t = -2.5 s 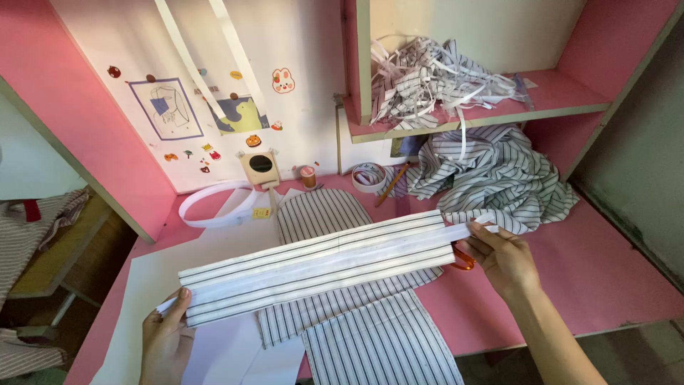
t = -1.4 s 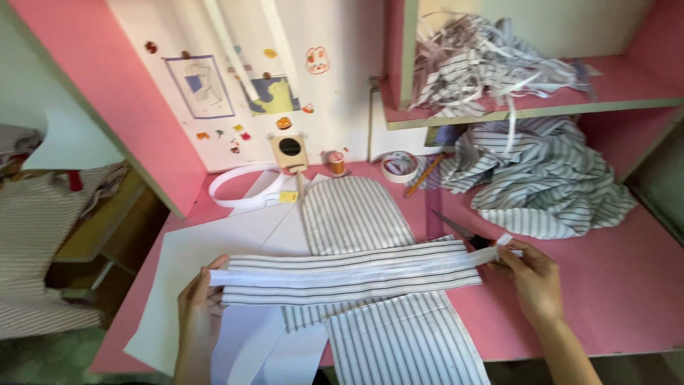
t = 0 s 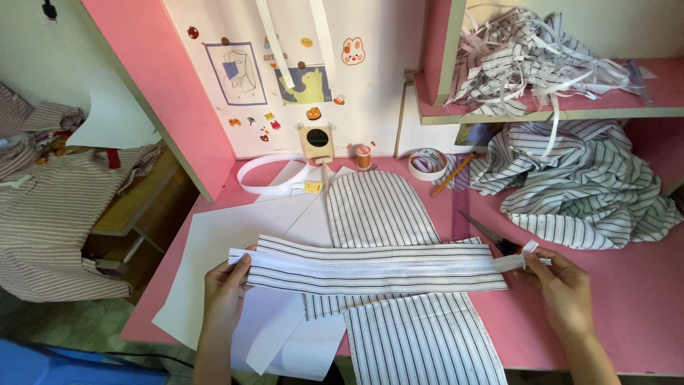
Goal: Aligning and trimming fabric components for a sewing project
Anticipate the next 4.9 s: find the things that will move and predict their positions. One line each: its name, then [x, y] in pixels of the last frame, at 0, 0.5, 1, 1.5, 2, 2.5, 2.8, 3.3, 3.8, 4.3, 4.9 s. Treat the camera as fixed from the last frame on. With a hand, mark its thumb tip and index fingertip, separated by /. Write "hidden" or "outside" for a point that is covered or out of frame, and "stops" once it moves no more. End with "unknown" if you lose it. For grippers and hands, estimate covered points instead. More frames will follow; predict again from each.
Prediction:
striped fabric strip with white zipper: [376, 268] [376, 269] [375, 267] [376, 266] [384, 269] [398, 269] [392, 271] [389, 275] [404, 251] [428, 274] [423, 281]
left hand: [247, 259]/[256, 249] [244, 257]/[255, 247] [247, 260]/[254, 246] [242, 259]/[251, 253] [252, 264]/[253, 257] [269, 272]/[267, 267] [260, 265]/[259, 260] [258, 271]/[251, 245] [284, 289]/[285, 275] [296, 285]/[303, 281] [328, 301]/[324, 302]
right hand: [529, 255]/[526, 250] [526, 257]/[521, 249] [525, 255]/[521, 251] [527, 257]/[522, 249] [544, 255]/[549, 249] [562, 253]/[571, 247] [556, 258]/[565, 248] [428, 285]/[438, 246] [358, 257]/[340, 241] [362, 282]/[352, 273] [366, 295]/[334, 262]

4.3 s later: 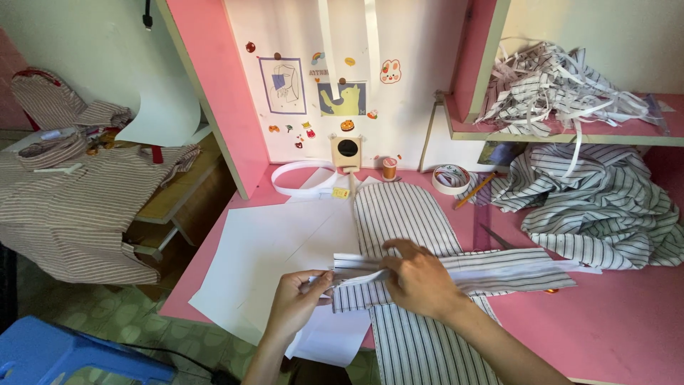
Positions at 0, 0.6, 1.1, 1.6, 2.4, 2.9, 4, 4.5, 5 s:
oval striped fabric panel: [415, 283] [415, 283] [413, 264] [415, 264] [412, 269] [416, 264] [411, 262] stops
left hand: [330, 275]/[335, 273] [360, 291]/[357, 291] [354, 283]/[337, 281] [358, 285]/[364, 274] [334, 272]/[336, 255] [371, 272]/[374, 250] [378, 265]/[366, 272] [379, 264]/[380, 269] [380, 264]/[382, 266]
right hand: [392, 277]/[382, 268] [395, 289]/[368, 255] [359, 288]/[358, 270] [363, 287]/[352, 291] [399, 281]/[365, 256] [398, 283]/[372, 260] [416, 285]/[386, 257] [415, 297]/[390, 266] [413, 305]/[401, 263]

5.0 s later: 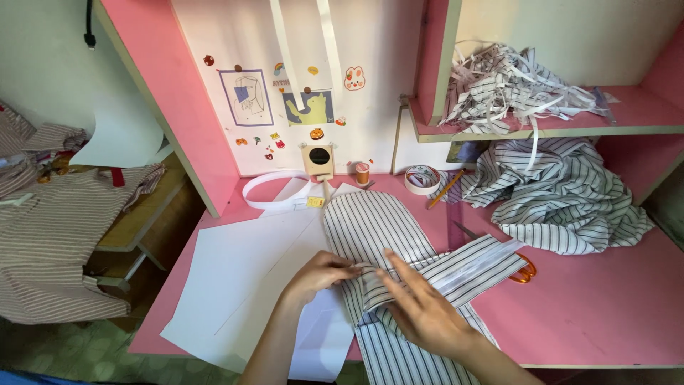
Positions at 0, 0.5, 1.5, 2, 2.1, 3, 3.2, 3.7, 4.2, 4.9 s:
striped fabric strip with white zipper: [440, 276] [420, 266] [415, 255] [403, 249] [400, 247] stops
oval striped fabric panel: [391, 273] [390, 275] [392, 297] [400, 302] [400, 301] [397, 308] stops
left hand: [362, 273]/[364, 274] [348, 292]/[323, 302] [404, 350]/[391, 350] [385, 324]/[370, 331] [383, 321]/[367, 330] [376, 328]/[360, 344] [378, 332]/[356, 345] [379, 332]/[373, 337] [374, 328]/[365, 344] [367, 322]/[367, 336]
right hand: [397, 312]/[381, 271] [419, 296]/[404, 271] [437, 276]/[406, 267] [419, 257]/[418, 261] [420, 275]/[433, 299] [405, 338]/[401, 325] [407, 339]/[401, 322] [409, 337]/[399, 324] [406, 337]/[398, 335] [407, 338]/[404, 340]

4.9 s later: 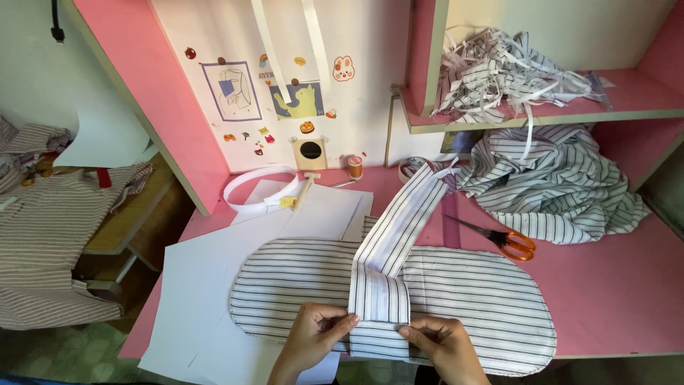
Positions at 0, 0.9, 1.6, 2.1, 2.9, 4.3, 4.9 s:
left hand: [359, 318]/[360, 333] [363, 327]/[353, 342] [366, 337]/[352, 342] [366, 335]/[351, 342] [369, 332]/[354, 341] [362, 327]/[355, 339] [366, 331]/[359, 305]
right hand: [400, 333]/[398, 334] [399, 342]/[397, 342] [401, 339]/[396, 340] [406, 328]/[405, 343] [403, 340]/[401, 338] [401, 332]/[408, 352] [401, 334]/[400, 345]

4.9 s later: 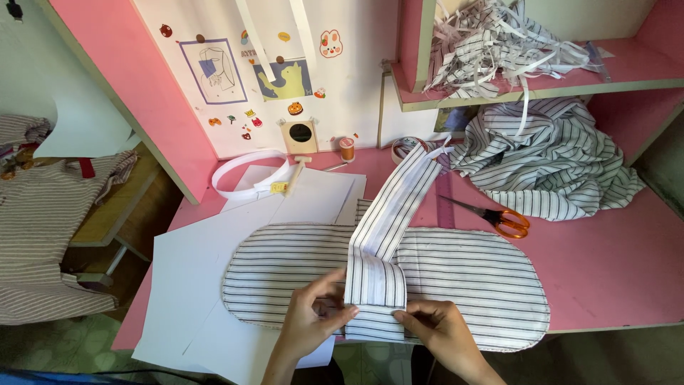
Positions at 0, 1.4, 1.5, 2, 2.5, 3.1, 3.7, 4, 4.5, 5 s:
orange-handled scissors: [493, 216] [483, 233] [477, 258] [438, 303] [436, 302] [431, 303] stops
left hand: [359, 313]/[351, 288] [376, 307]/[342, 332] [376, 308]/[338, 331] [377, 317]/[368, 331] [378, 317]/[373, 325] [376, 315]/[373, 319] [376, 315]/[373, 322] [377, 315]/[377, 316] stops
right hand: [394, 315]/[394, 326] [512, 247]/[478, 224] [496, 281]/[464, 248] [453, 345]/[426, 303] [451, 340]/[421, 298] [446, 342]/[418, 295] [444, 343]/[416, 296] [446, 340]/[421, 302] [447, 334]/[420, 298] [440, 346]/[416, 295]

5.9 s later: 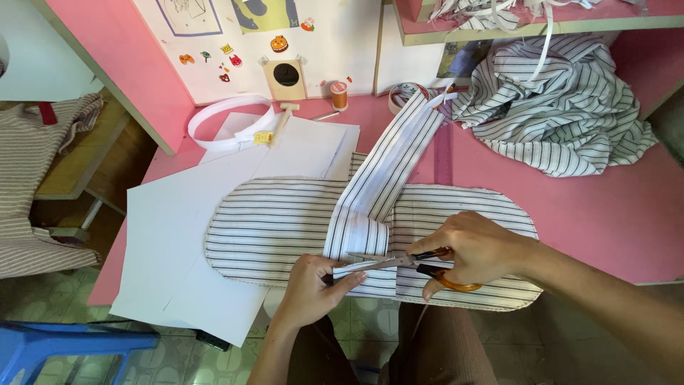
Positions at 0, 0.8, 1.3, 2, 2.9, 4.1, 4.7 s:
orange-handled scissors: [415, 262] [405, 264] [408, 263] [401, 265] [399, 263] [407, 237] [430, 224]
left hand: [367, 276]/[368, 272] [366, 281]/[367, 277] [367, 281]/[369, 276] [367, 283]/[367, 277] [367, 284]/[366, 273] [365, 283]/[364, 281] [370, 275]/[364, 258]
right hand: [427, 301]/[406, 251] [419, 306]/[395, 255] [418, 298]/[396, 258] [410, 298]/[389, 259] [408, 295]/[388, 256] [418, 247]/[400, 228] [426, 256]/[423, 217]

